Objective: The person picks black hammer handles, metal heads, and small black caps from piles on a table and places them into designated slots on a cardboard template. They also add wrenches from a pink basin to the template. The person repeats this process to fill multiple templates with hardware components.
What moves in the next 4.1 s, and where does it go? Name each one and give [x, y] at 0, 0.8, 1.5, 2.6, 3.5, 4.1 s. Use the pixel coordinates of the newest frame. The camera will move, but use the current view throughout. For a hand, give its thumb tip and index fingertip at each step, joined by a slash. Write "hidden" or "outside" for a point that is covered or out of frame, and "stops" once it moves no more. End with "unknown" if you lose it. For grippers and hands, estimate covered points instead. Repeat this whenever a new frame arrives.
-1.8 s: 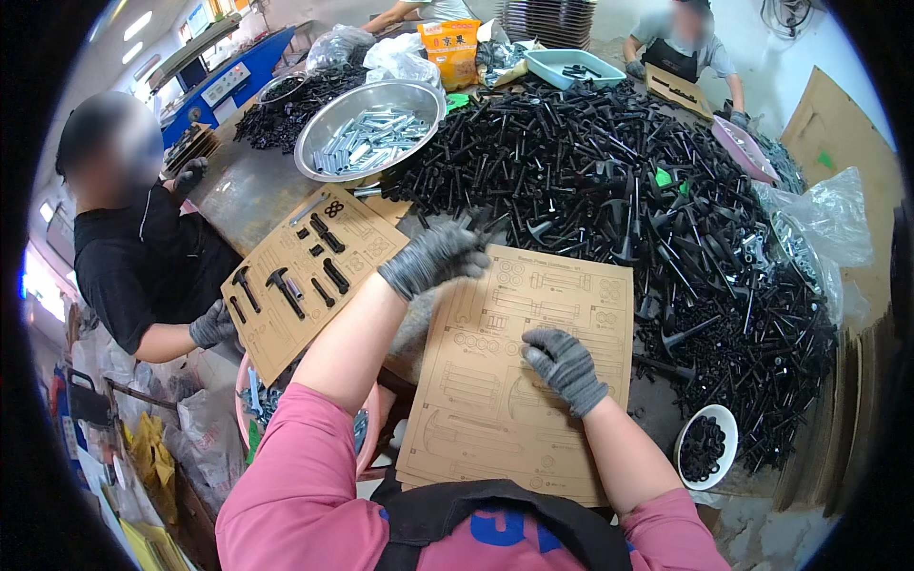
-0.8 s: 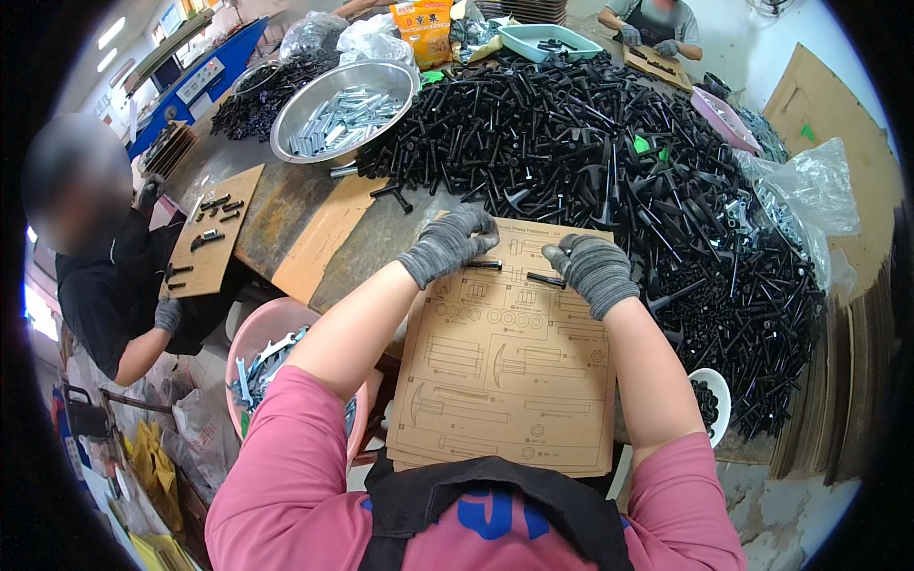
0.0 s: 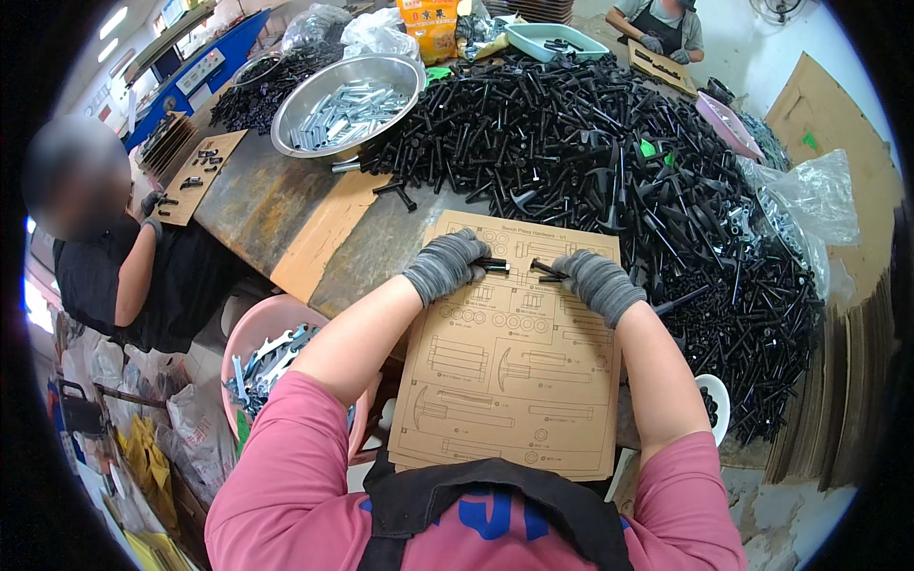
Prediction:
black hammer-shaped T-bolt: hidden hidden hidden [613, 318] [543, 370] [539, 372]
black hammer-shaped T-bolt: hidden hidden hidden [659, 299] [627, 355] [473, 398]
left hand: [479, 273]/[485, 255] [485, 274]/[498, 259] [525, 280]/[528, 257] [469, 267]/[478, 247] [513, 375]/[508, 358] [440, 403]/[444, 352]
right hand: [568, 283]/[558, 269] [545, 285]/[540, 263] [677, 301]/[671, 291] [625, 308]/[632, 290] [608, 369]/[607, 351] [517, 418]/[522, 399]

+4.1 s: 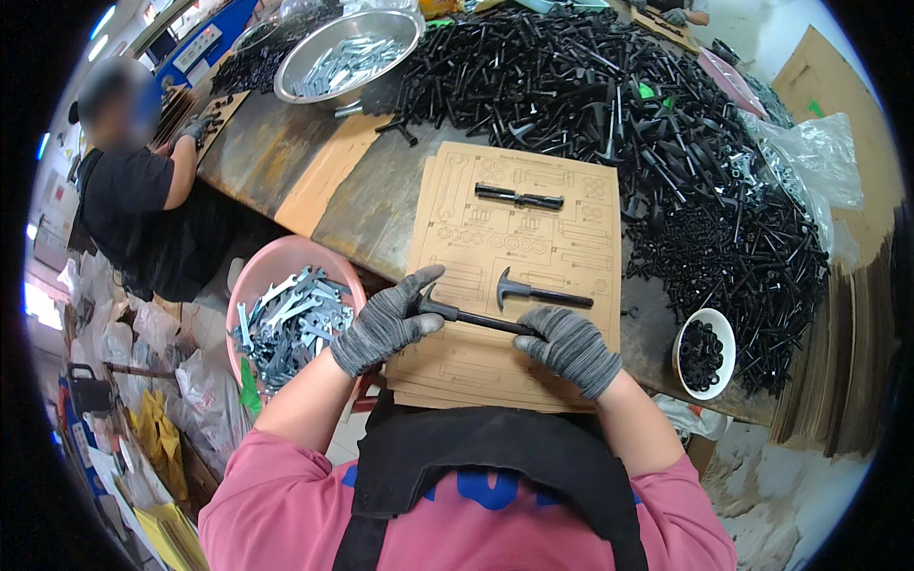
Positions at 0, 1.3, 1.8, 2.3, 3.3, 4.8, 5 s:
left hand: [439, 324]/[442, 274] [469, 235]/[468, 227] [470, 237]/[468, 228] [472, 234]/[471, 225] [474, 232]/[472, 224] [463, 231]/[463, 223] [462, 232]/[463, 223]
right hand: [517, 342]/[522, 324] [723, 197]/[721, 194] [716, 189]/[715, 189] [716, 190]/[718, 189] [557, 279]/[562, 266] [741, 297]/[741, 282] [753, 291]/[753, 281]

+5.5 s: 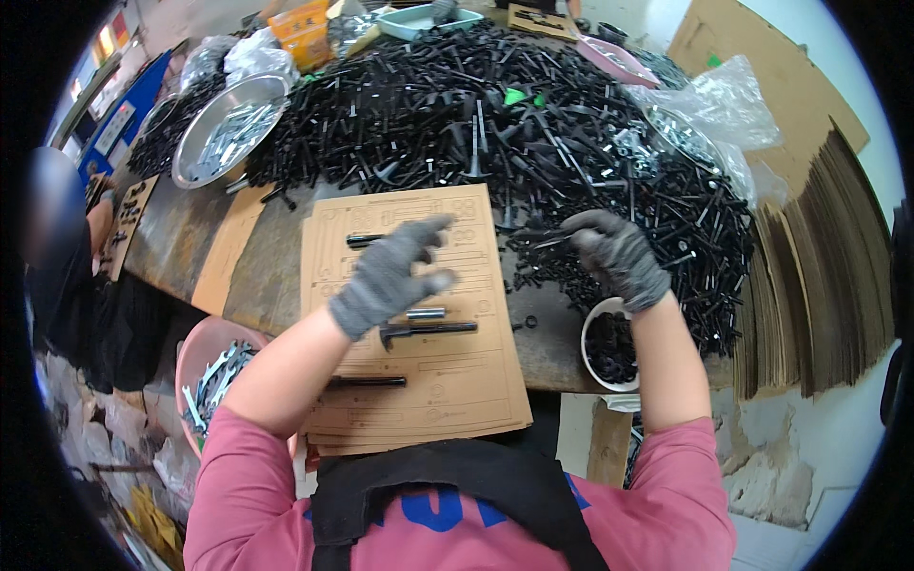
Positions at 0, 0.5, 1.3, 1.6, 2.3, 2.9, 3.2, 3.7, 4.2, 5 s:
thin black bolt: [548, 243] [489, 269] [464, 281] stops
thin black bolt: [540, 237] [441, 250] [463, 259] stops
thin black rod: [537, 231] [439, 236] [459, 253] [463, 254] [457, 242] [682, 400] hidden hidden hidden hidden
thin black bolt: hidden hidden hidden hidden hidden hidden hidden hidden [673, 234] [470, 261]
left hand: [448, 277]/[446, 221] [438, 260]/[429, 249] [446, 268]/[448, 247] [448, 266]/[453, 249] [434, 259]/[446, 239] [428, 303]/[442, 287] [420, 294]/[429, 276] [389, 281]/[395, 261] [435, 262]/[438, 239] [446, 268]/[451, 246]
right hand: [578, 237]/[569, 230] [493, 253]/[488, 239] [529, 263]/[522, 242] [521, 283]/[524, 253] [523, 286]/[530, 266] [679, 409]/[679, 395] [711, 434]/[705, 426] [675, 266]/[672, 257] [657, 232]/[665, 224] [497, 255]/[495, 241]

